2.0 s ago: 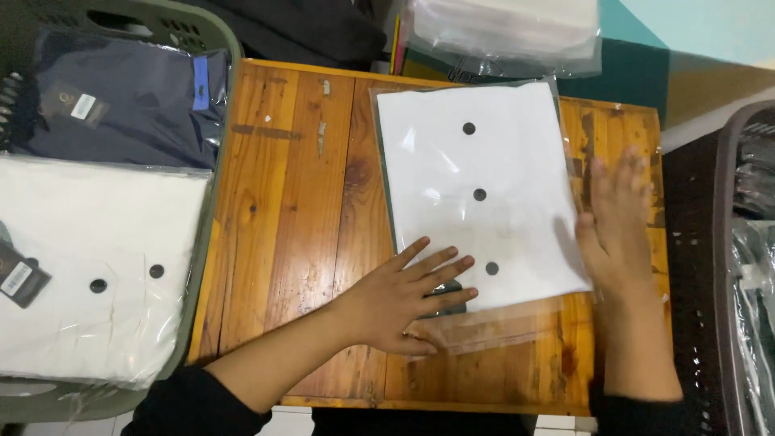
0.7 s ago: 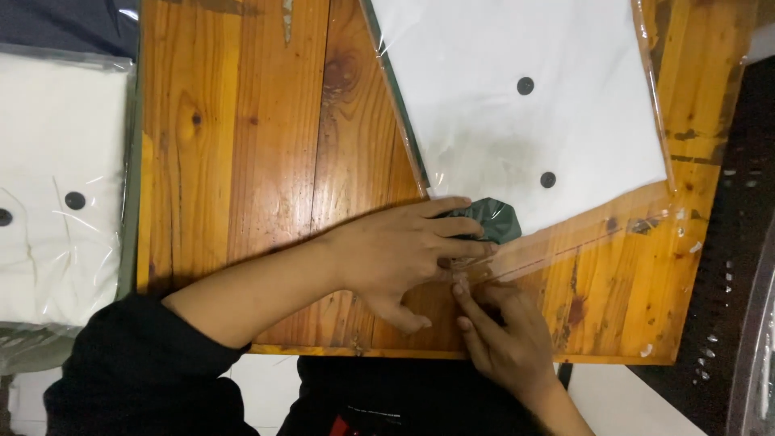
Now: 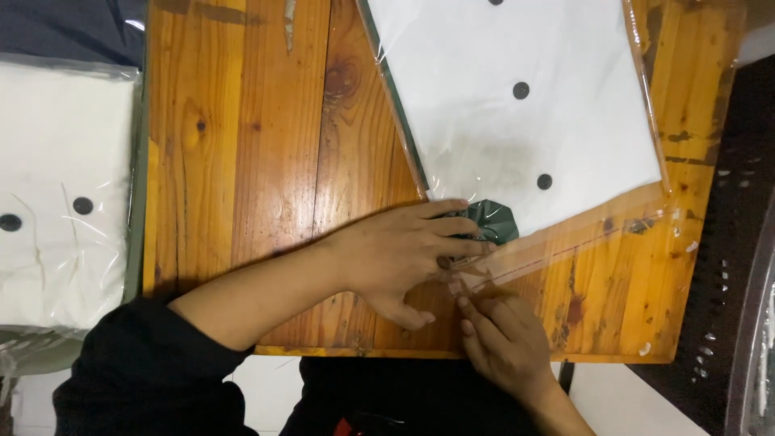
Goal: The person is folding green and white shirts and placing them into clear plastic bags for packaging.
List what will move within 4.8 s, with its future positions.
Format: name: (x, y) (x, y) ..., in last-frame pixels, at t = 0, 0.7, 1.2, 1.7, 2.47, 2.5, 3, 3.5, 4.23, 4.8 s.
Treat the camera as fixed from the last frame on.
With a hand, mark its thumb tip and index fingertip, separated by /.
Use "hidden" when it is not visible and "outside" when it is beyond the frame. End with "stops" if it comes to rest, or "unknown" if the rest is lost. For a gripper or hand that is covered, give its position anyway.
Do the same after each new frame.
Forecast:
bagged green and white shirt: (518, 94) (518, 98) (517, 99) (521, 96) (517, 97) (518, 97) (482, 114) (477, 121) (478, 127) (478, 129)
thin adhesive backing strip: (563, 252) (563, 252) (563, 252) (565, 248) (566, 292) (576, 290) (636, 326) hidden hidden hidden
left hand: (431, 328)/(450, 273) (431, 318)/(438, 278) (434, 320)/(426, 277) (434, 320)/(449, 277) (486, 295)/(474, 293) (488, 295)/(486, 295) (373, 294)/(370, 290) (340, 288)/(345, 280) (337, 286)/(343, 282) (342, 278)/(346, 276)
right hand: (467, 317)/(464, 302) (474, 312)/(471, 282) (490, 319)/(484, 313) (468, 291)/(466, 282) (608, 324)/(601, 320) (625, 327)/(617, 323) outside (710, 293)/(692, 283) (576, 274)/(587, 266) (577, 281)/(582, 279)

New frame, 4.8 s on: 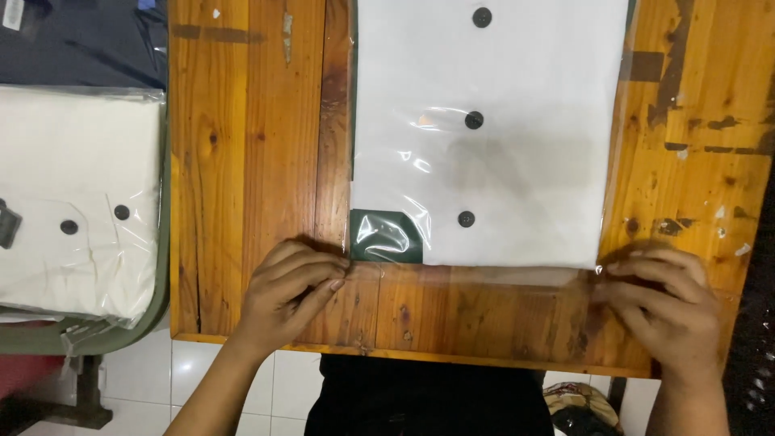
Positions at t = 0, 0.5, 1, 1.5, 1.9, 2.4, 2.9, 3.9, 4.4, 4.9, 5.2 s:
bagged green and white shirt: (482, 127) (483, 130) (483, 131) (482, 130) (480, 129) (484, 131) (488, 120) (486, 112) (485, 129) (463, 187) (494, 245)
left hand: (341, 279)/(345, 277) (338, 273)/(353, 267) (339, 254)/(346, 260) (339, 244)/(344, 249) (341, 237)/(345, 241) (351, 230)/(342, 232) (345, 227)/(342, 238) (422, 192)/(399, 125) (373, 184)/(328, 113) (361, 237)/(383, 200) (357, 214)/(318, 119)
right hand: (601, 287)/(605, 285) (604, 276)/(603, 274) (611, 274)/(604, 270) (612, 262)/(605, 266) (610, 256)/(606, 263) (604, 249)/(617, 276) (607, 252)/(661, 182) (540, 196)/(541, 142) (418, 280)/(417, 221) (477, 323)/(477, 289) (616, 264)/(600, 236)

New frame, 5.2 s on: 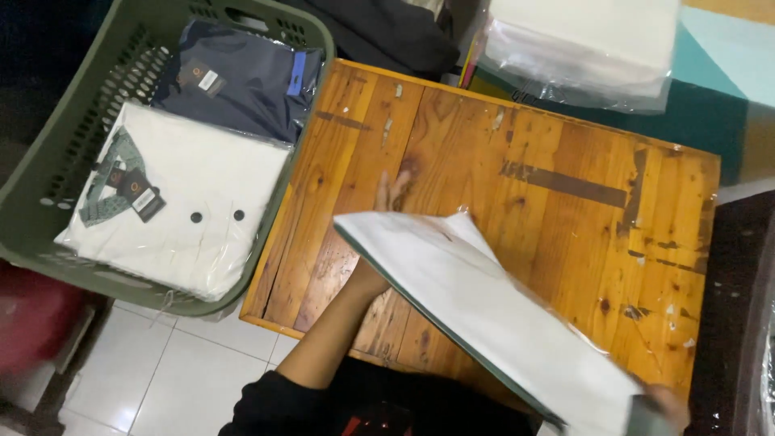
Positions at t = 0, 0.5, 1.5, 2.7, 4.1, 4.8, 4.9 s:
bagged green and white shirt: (496, 315) (495, 270) (460, 246) (289, 87) (264, 76) (246, 81) (249, 82)
bagged white shirt with patterned collar: (176, 200) (176, 200) (176, 200) (176, 200) (203, 204) (177, 203) (171, 198)
left hand: (421, 245)/(402, 184) (438, 233)/(427, 184) (425, 320)/(414, 324) (227, 54)/(201, 16) (185, 63)/(156, 66) (149, 114)/(139, 110) (161, 119)/(143, 107)
right hand: (596, 347)/(585, 323) (566, 298)/(617, 261) (463, 297)/(484, 246) (324, 164)/(319, 120) (246, 165)/(255, 155) (217, 192)/(264, 192) (217, 164)/(261, 168)

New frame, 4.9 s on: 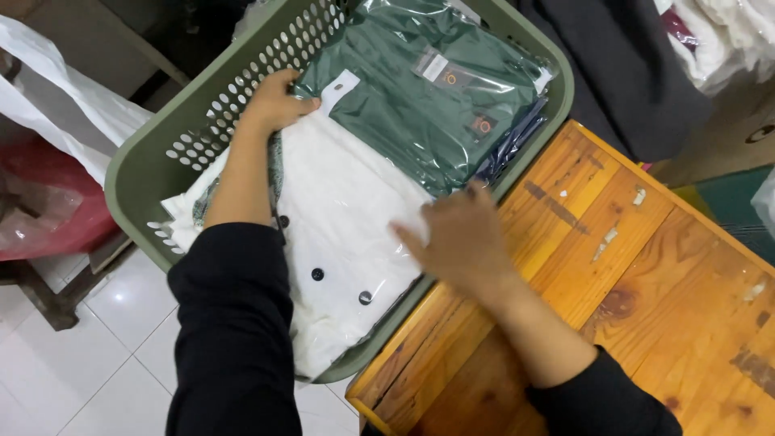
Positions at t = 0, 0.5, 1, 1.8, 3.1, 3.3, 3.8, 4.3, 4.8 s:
bagged green and white shirt: (426, 94) (438, 93) (456, 82) (436, 76) (440, 90) stops
bagged white shirt with patterned collar: (321, 230) (351, 222) stops
left hand: (318, 103)/(300, 77) (327, 89)/(329, 35) (379, 122)/(369, 62) (534, 91)/(545, 65) (641, 229)/(650, 166) (643, 229)/(648, 168) (725, 287)/(649, 257) outside outside
right hand: (395, 216)/(431, 229) (443, 178)/(468, 150) (470, 170)/(479, 143) outside/(759, 419) outside outside outside outside outside

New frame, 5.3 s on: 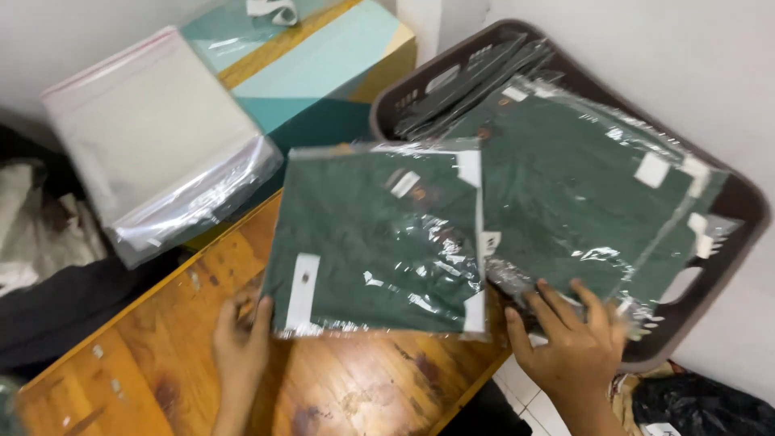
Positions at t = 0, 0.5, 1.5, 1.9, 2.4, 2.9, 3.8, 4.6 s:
folded green shirt with white trim: (378, 240) (314, 389) (337, 390) (337, 401) (363, 382) (379, 331) (351, 342) (279, 390)
clear plastic bag with size sticker: (380, 240) (320, 384) (354, 376) (358, 386) (381, 365) (375, 335) (375, 323) (373, 317)
left hand: (265, 302)/(259, 298) outside outside outside outside outside outside outside
right hand: (514, 307)/(530, 294) (392, 321)/(389, 292) (353, 315)/(354, 295) (370, 327)/(355, 309) (383, 298)/(372, 288) (387, 278)/(367, 244) (438, 288)/(447, 272) (409, 262)/(409, 260)

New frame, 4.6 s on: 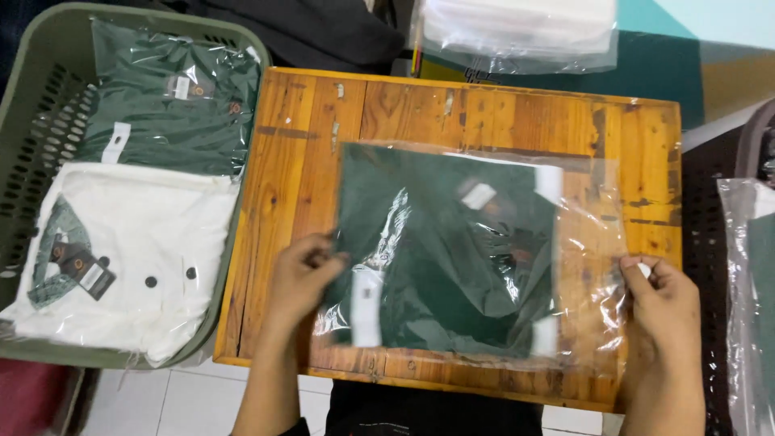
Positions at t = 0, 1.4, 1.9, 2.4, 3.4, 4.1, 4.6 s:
folded green shirt with white trim: (446, 252) (345, 245) stops
clear plastic bag with size sticker: (478, 257) (554, 209) (582, 207) (563, 244) hidden (486, 241) (529, 259)
left hand: (341, 258)/(331, 261) (492, 142)/(489, 130) (546, 100)/(541, 109) (443, 118)/(455, 131) unknown
right hand: (627, 261)/(624, 259) (624, 290)/(642, 266) (595, 296)/(651, 279) (684, 240)/(747, 207) (701, 225)/(681, 225) (585, 313)/(607, 280) (605, 327)/(678, 304)

